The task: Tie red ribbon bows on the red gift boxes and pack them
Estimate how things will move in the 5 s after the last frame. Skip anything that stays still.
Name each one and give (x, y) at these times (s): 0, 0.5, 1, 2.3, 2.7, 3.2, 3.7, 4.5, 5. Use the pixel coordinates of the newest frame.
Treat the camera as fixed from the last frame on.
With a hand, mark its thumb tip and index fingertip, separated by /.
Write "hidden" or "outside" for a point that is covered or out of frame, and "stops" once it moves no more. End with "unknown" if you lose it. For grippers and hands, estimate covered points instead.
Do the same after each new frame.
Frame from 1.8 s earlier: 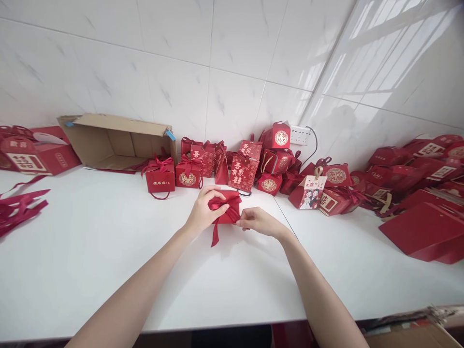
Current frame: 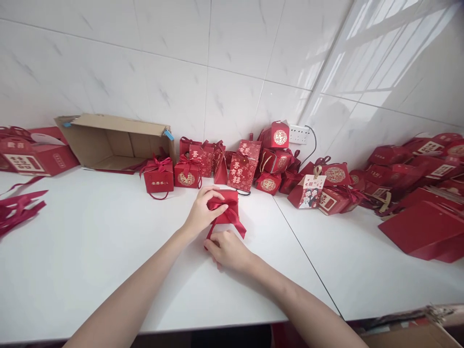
red gift box with ribbon bow: (225, 208) (223, 206) (223, 204) (229, 209) (225, 207) (227, 207) (227, 207) (235, 209) (236, 211)
left hand: (224, 204)/(222, 201) (224, 204)/(220, 195) (213, 196)/(208, 203) (214, 197)/(210, 204) (209, 193)/(210, 201) (210, 194)/(210, 203) (207, 195)/(209, 203) (240, 227)/(224, 191) (242, 226)/(226, 193)
right hand: (206, 243)/(214, 256) (231, 205)/(234, 201) (234, 199)/(237, 204) (251, 191)/(248, 198) (235, 210)/(243, 206) (240, 200)/(242, 208) unknown

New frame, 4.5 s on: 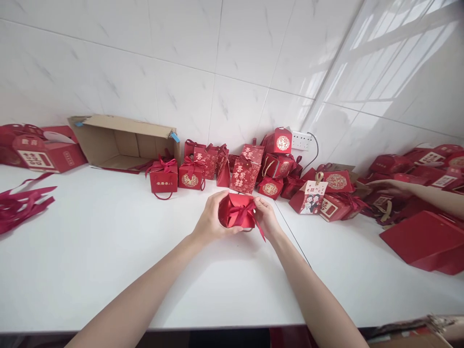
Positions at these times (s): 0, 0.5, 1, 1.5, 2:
red gift box with ribbon bow: (239, 212) (239, 213) (228, 206) (234, 206) (232, 207)
left hand: (243, 229)/(229, 193) (245, 228)/(231, 196) (232, 214)/(217, 189) (224, 219)/(225, 191) (224, 203)/(224, 198)
right hand: (254, 198)/(250, 201) (252, 198)/(247, 200) (227, 218)/(234, 237) (223, 213)/(228, 230) (223, 217)/(231, 233)

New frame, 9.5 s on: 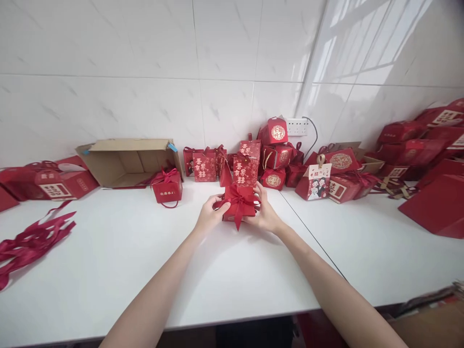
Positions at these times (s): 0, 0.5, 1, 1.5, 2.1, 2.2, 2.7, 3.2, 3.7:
left hand: (229, 203)/(225, 205) (235, 207)/(231, 218) (222, 214)/(214, 220) (227, 201)/(224, 194) (225, 199)/(223, 198) (225, 199)/(224, 196) (221, 197)/(219, 202) (220, 198)/(217, 206) (221, 199)/(218, 206)
right hand: (239, 219)/(256, 181) (241, 212)/(258, 180) (244, 217)/(251, 183) (247, 217)/(246, 187) (247, 200)/(252, 205) (246, 201)/(251, 205) (244, 202)/(249, 214) (251, 199)/(252, 209) (238, 221)/(249, 184)

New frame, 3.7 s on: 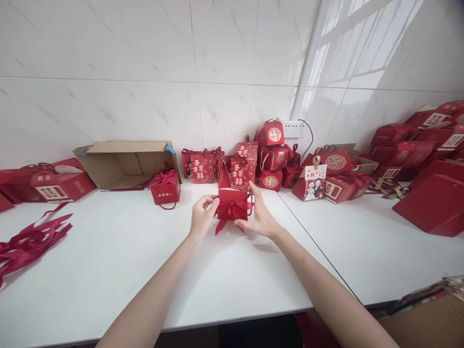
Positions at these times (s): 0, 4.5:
red gift box with gold lettering: (165, 189) (232, 193)
left hand: (218, 199)/(216, 206) (233, 213)/(228, 205)
right hand: (235, 220)/(247, 184) (226, 205)/(245, 192)

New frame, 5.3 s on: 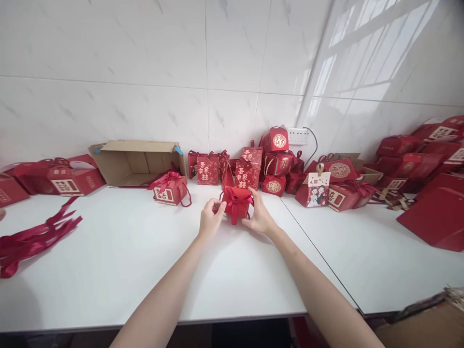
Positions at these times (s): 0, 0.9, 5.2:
red gift box with cream double-happiness label: (170, 189) (170, 189) (231, 202)
left hand: (224, 203)/(222, 207) (211, 197)/(210, 193) (238, 217)/(218, 200)
right hand: (243, 218)/(247, 189) (243, 221)/(245, 189) (232, 216)/(241, 190)

